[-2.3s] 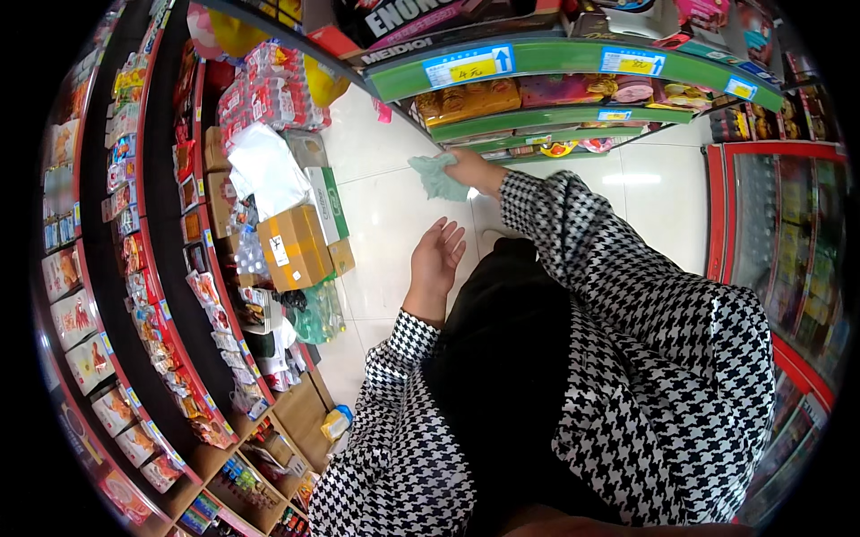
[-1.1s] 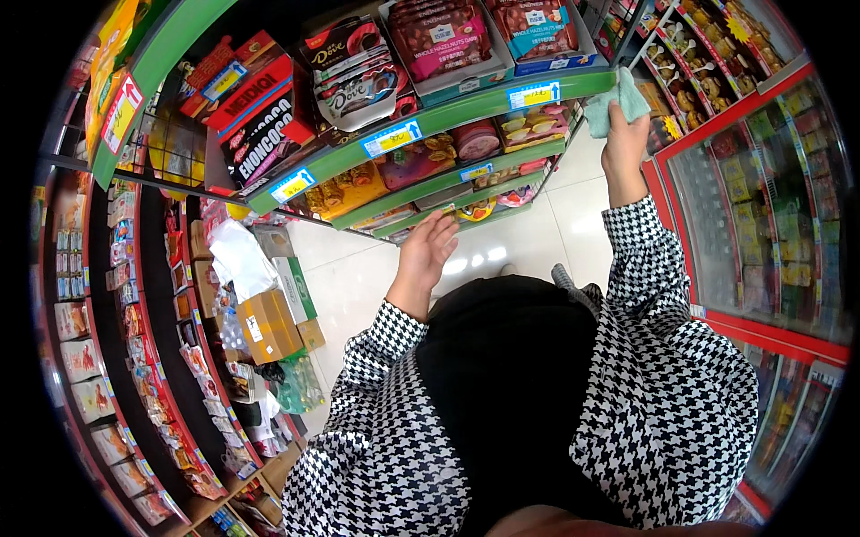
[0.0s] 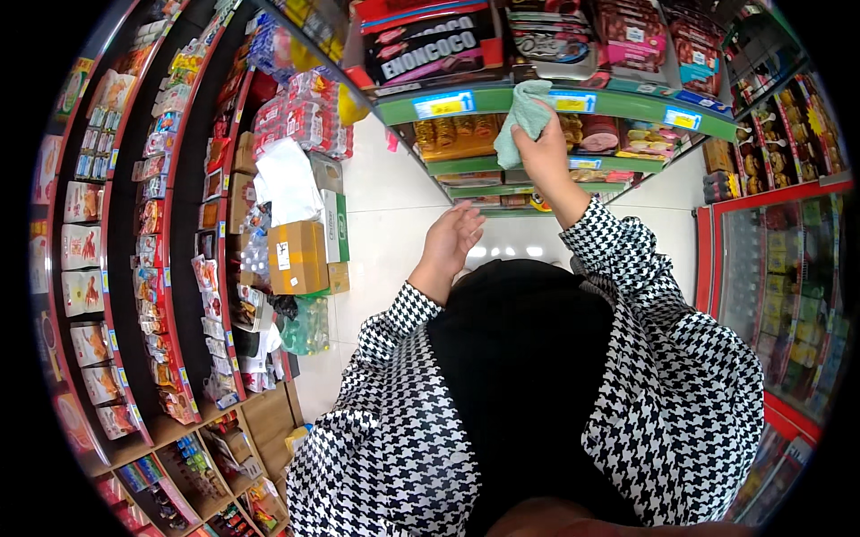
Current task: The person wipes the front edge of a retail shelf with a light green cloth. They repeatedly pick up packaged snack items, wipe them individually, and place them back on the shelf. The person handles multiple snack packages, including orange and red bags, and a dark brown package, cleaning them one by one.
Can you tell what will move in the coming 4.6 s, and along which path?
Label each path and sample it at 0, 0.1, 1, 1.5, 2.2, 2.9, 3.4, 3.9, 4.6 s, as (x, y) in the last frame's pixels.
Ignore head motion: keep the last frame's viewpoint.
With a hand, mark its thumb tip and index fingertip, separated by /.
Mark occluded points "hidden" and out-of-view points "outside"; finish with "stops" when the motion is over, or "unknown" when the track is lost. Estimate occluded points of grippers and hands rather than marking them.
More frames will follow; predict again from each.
light green cloth: (523, 121) (504, 125) (372, 173) (452, 201) (510, 202) (484, 213) (310, 257) (257, 305) (210, 346)
left hand: (459, 209)/(470, 205) (446, 212)/(457, 207) (392, 222)/(404, 218) (430, 220)/(438, 222) (503, 192)/(513, 193) (461, 211)/(462, 222) (298, 262)/(307, 255) (274, 348)/(279, 343) (252, 400)/(254, 395)
right hand: (516, 127)/(530, 104) (497, 129)/(511, 105) (379, 175)/(375, 163) (462, 193)/(457, 188) (520, 192)/(512, 182) (492, 195)/(481, 187) (308, 255)/(306, 250) (249, 298)/(253, 302) (206, 342)/(208, 344)

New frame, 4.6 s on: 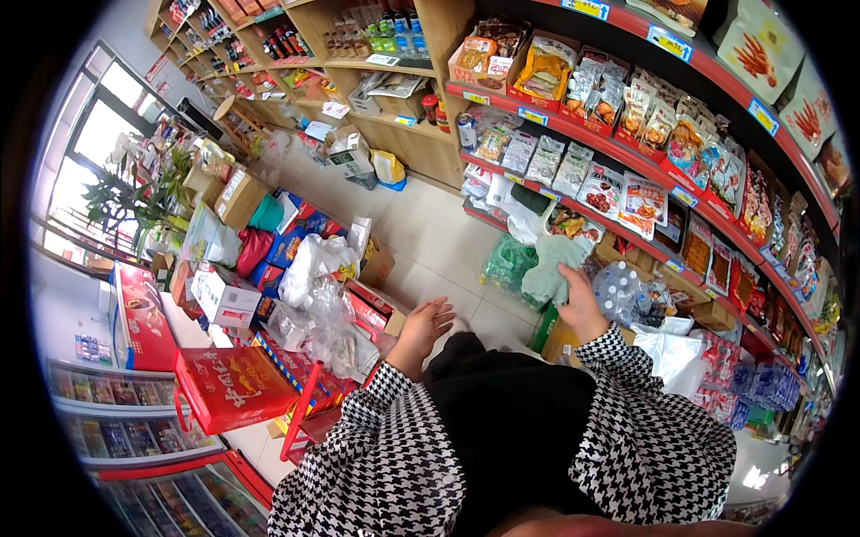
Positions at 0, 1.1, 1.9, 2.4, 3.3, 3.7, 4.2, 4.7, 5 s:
light green cloth: (552, 268) (533, 174) (546, 146) (516, 109) (464, 54) (491, 77) (528, 92) (509, 114) (505, 117)
orange-bordered clear snack packet: (474, 56) (474, 56) (474, 56) (476, 56) (485, 53) (480, 64) (493, 83) (478, 78) (465, 62)
left hand: (437, 300)/(445, 297) (451, 105)/(458, 107) (481, 58)/(485, 43) (481, 57)/(484, 51) (470, 63)/(478, 60) (468, 73)/(478, 71) (477, 72)/(485, 75) (470, 74)/(466, 72) (456, 57)/(453, 56)
right hand: (563, 267)/(557, 258) (537, 172)/(538, 168) (550, 144)/(551, 141) (522, 106)/(524, 104) (461, 69)/(468, 53) (499, 95)/(491, 71) (540, 104)/(524, 96) (530, 108)/(511, 100) (532, 112)/(514, 106)

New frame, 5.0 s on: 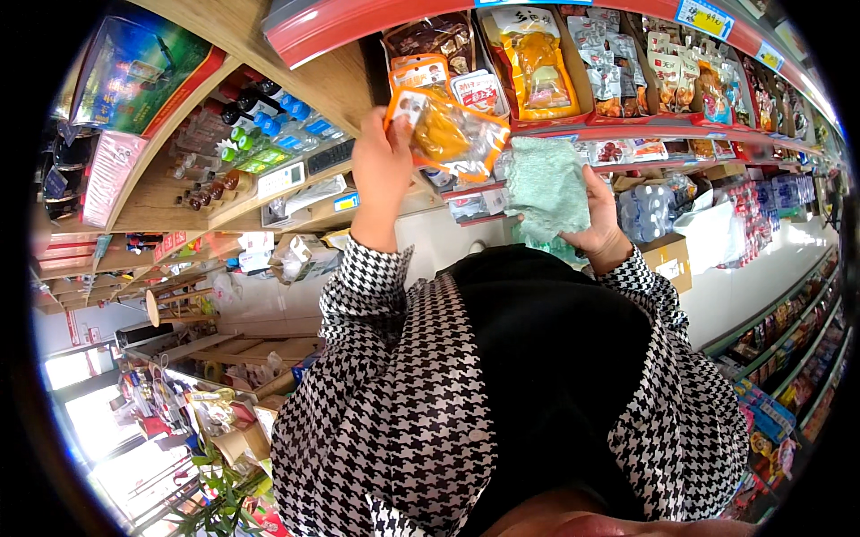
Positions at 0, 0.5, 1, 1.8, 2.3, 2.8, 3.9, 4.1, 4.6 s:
light green cloth: (547, 185) (548, 183) (549, 179) (552, 175) (563, 168) (513, 121) (546, 192) (548, 191) (553, 191)
orange-bordered clear snack packet: (447, 134) (430, 93) (431, 89) (439, 74) stops
red and white snack packet: (480, 97) (480, 97) (480, 97) (480, 97) (479, 96) hidden (494, 117) (474, 94) (482, 101)
left hand: (403, 119)/(392, 116) (410, 86)/(417, 67) (418, 83)/(425, 71) (472, 93)/(468, 75) (461, 87)/(454, 86) (508, 119)/(503, 102) (470, 98)/(462, 99) (449, 75)/(442, 77) (468, 91)/(465, 79)
right hand: (586, 164)/(548, 158) (586, 166)/(554, 158) (584, 166)/(553, 155) (583, 163)/(554, 152) (590, 158)/(562, 146) (524, 151)/(499, 112) (572, 172)/(539, 170) (575, 173)/(544, 173) (581, 174)/(549, 171)

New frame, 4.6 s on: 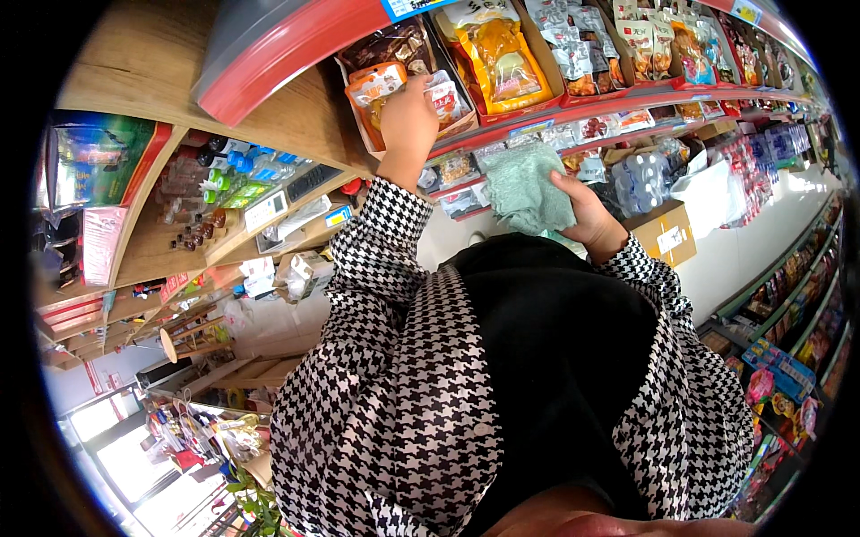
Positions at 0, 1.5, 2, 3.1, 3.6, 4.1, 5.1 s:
light green cloth: (527, 189) (508, 25) (481, 43) (514, 75) (509, 97) (572, 105) (556, 132)
left hand: (429, 95)/(426, 82) (472, 165)/(471, 134) (474, 174)/(475, 143) (475, 176)/(478, 151) (473, 171)/(476, 152) (465, 173)/(470, 150) (468, 228)/(467, 208)
right hand: (553, 169)/(521, 168) (503, 33)/(510, 13) (482, 74)/(471, 44) (519, 105)/(512, 75) (524, 120)/(507, 97) (589, 108)/(583, 96) (556, 130)/(559, 118)

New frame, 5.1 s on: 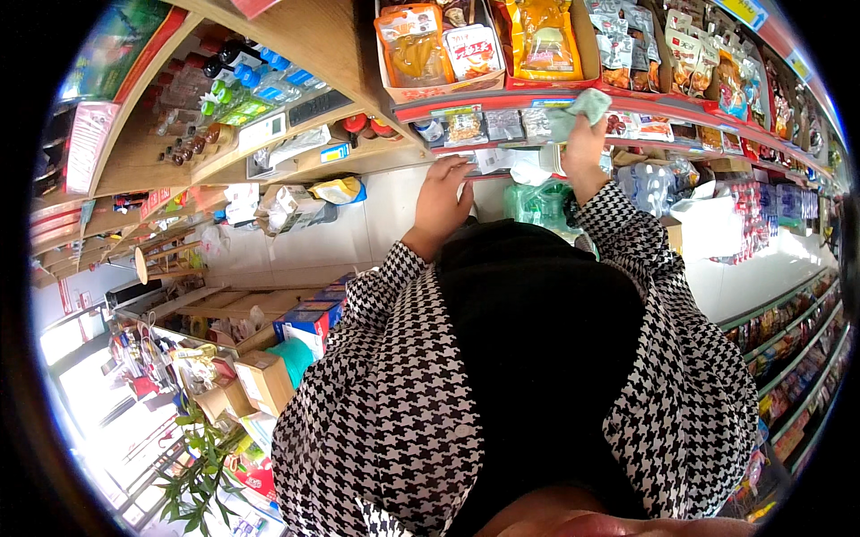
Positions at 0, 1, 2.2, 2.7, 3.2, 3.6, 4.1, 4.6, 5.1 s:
light green cloth: (579, 114) (464, 127) (399, 166) (213, 24) outside outside (740, 4) hidden hidden
left hand: (470, 184)/(473, 164) (432, 149)/(419, 117) (382, 160)/(389, 145) (296, 14)/(205, 10) outside (640, 10)/outside (735, 49)/(774, 22) unknown
right hand: (580, 112)/(585, 101) (464, 129)/(459, 120) (464, 179)/(438, 144) (557, 175)/(545, 185) (584, 185)/(573, 193) (601, 202)/(590, 207) (627, 221)/(618, 224) (657, 255)/(654, 256) (683, 274)/(684, 271)

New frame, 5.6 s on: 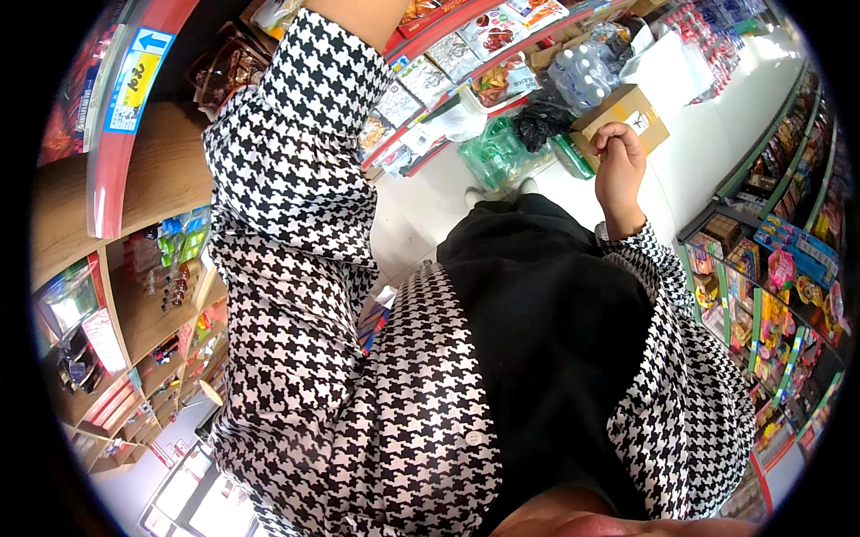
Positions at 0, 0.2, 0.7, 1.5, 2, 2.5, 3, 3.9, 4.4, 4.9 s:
light green cloth: hidden hidden outside (503, 79) hidden hidden hidden hidden (179, 80) (282, 109)
right hand: (607, 134)/(601, 130) (623, 138)/(620, 134) (570, 88)/(555, 83) (525, 47)/(492, 43) unknown

